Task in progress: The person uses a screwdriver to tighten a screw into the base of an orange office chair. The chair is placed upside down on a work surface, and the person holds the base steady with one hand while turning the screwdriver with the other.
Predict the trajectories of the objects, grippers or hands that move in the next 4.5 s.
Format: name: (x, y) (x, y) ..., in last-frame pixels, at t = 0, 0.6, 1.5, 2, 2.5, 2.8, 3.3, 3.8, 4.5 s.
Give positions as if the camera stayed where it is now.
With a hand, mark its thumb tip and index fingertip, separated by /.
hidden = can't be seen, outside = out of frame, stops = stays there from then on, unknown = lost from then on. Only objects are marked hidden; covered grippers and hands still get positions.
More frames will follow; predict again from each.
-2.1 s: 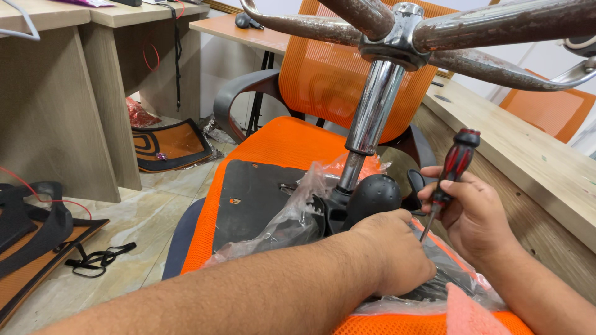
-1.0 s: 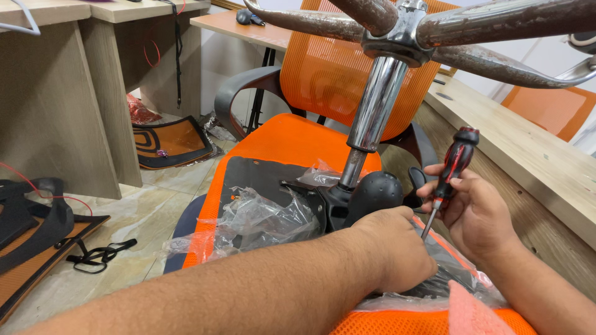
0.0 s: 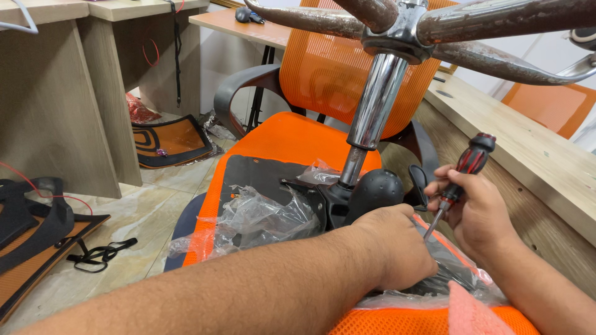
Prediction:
red and black screwdriver: (458, 181) (462, 179) (454, 180) (453, 179) (459, 183) (448, 177) (456, 180) (443, 177) (443, 177)
right hand: (453, 174)/(441, 176) (460, 177)/(441, 173) (445, 175)/(439, 178) (443, 177)/(438, 175) (437, 177)/(446, 184) (448, 177)/(439, 173) (457, 176)/(444, 174) (456, 175)/(443, 168) (462, 156)/(437, 164)

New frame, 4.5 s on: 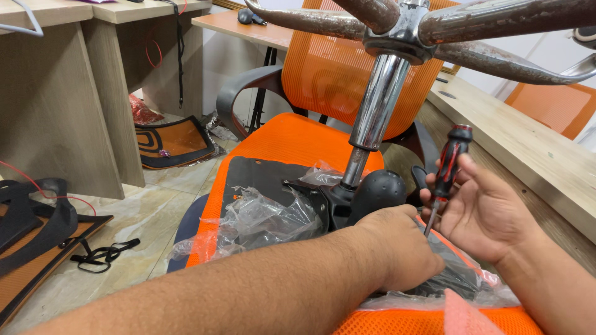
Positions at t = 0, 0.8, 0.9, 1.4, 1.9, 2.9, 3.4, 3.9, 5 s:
right hand: (465, 155)/(440, 164) (460, 170)/(433, 171) (460, 166)/(438, 174) (464, 165)/(436, 171) (472, 162)/(437, 173) (471, 164)/(446, 173) (472, 164)/(449, 173) (475, 161)/(450, 170) (462, 163)/(449, 172)

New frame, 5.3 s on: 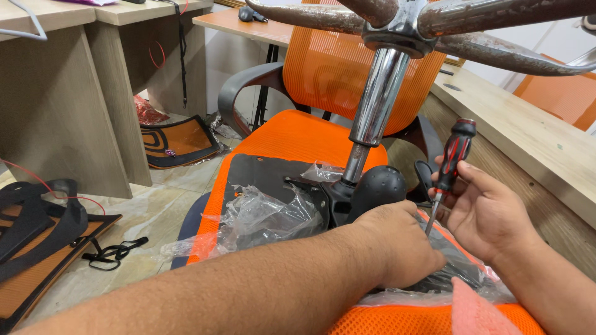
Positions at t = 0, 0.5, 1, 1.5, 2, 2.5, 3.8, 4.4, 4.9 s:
right hand: (463, 163)/(444, 165) (459, 165)/(441, 166) (461, 163)/(452, 166) (469, 159)/(453, 166) (466, 165)/(455, 168) (474, 159)/(453, 166) (462, 165)/(451, 166) (463, 163)/(449, 166) (465, 161)/(453, 173)

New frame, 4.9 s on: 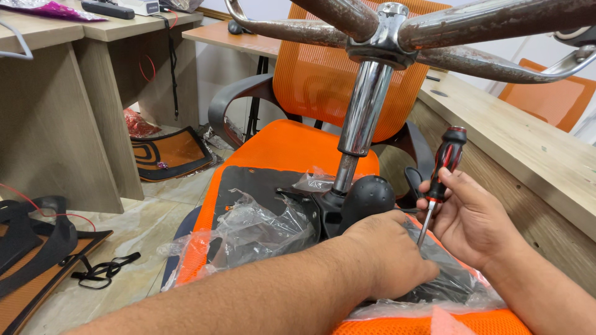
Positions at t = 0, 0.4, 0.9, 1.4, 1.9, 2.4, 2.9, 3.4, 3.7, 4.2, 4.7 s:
red and black screwdriver: (441, 179) (440, 181) (449, 182) (434, 177) (420, 184) (449, 177) (440, 180) (413, 230) (414, 220) (416, 206) (441, 194)
right hand: (452, 168)/(441, 180) (458, 169)/(435, 172) (443, 175)/(440, 174) (452, 170)/(432, 177) (436, 176)/(411, 179) (468, 169)/(447, 168) (447, 174)/(434, 172) (411, 215)/(410, 203) (401, 243)/(392, 219) (414, 215)/(420, 213) (443, 201)/(434, 191)

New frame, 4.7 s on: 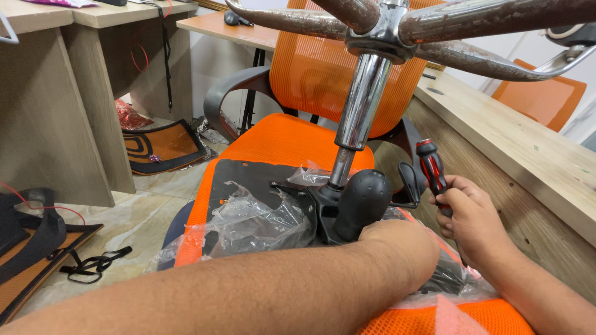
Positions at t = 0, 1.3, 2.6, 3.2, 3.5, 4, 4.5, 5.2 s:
red and black screwdriver: (441, 190) (463, 178) (454, 180) (446, 178) (449, 177) (458, 179) (457, 179) (452, 177)
left hand: (401, 278)/(408, 272) (410, 257)/(415, 220) (409, 264)/(420, 196) (404, 280)/(402, 264) (403, 278)/(400, 264) (402, 284)/(398, 267) (404, 282)/(397, 250) (400, 279)/(398, 262)
right hand: (443, 197)/(434, 187) (466, 183)/(457, 162) (452, 184)/(449, 166) (440, 186)/(440, 166) (441, 185)/(448, 166) (451, 182)/(457, 166) (446, 178)/(451, 168) (449, 186)/(446, 167)

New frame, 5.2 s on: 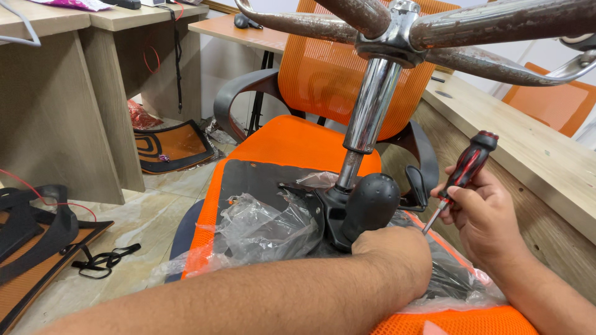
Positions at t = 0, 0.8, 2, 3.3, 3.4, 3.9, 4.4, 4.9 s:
left hand: (405, 283)/(402, 266) (405, 285)/(403, 265) (406, 282)/(402, 252) (403, 286)/(404, 268) stops
right hand: (454, 190)/(450, 170) (445, 188)/(443, 179) (438, 191)/(451, 175) (450, 195)/(444, 175) (449, 197)/(445, 173) (447, 192)/(441, 181) (453, 196)/(442, 178) (456, 189)/(440, 176)

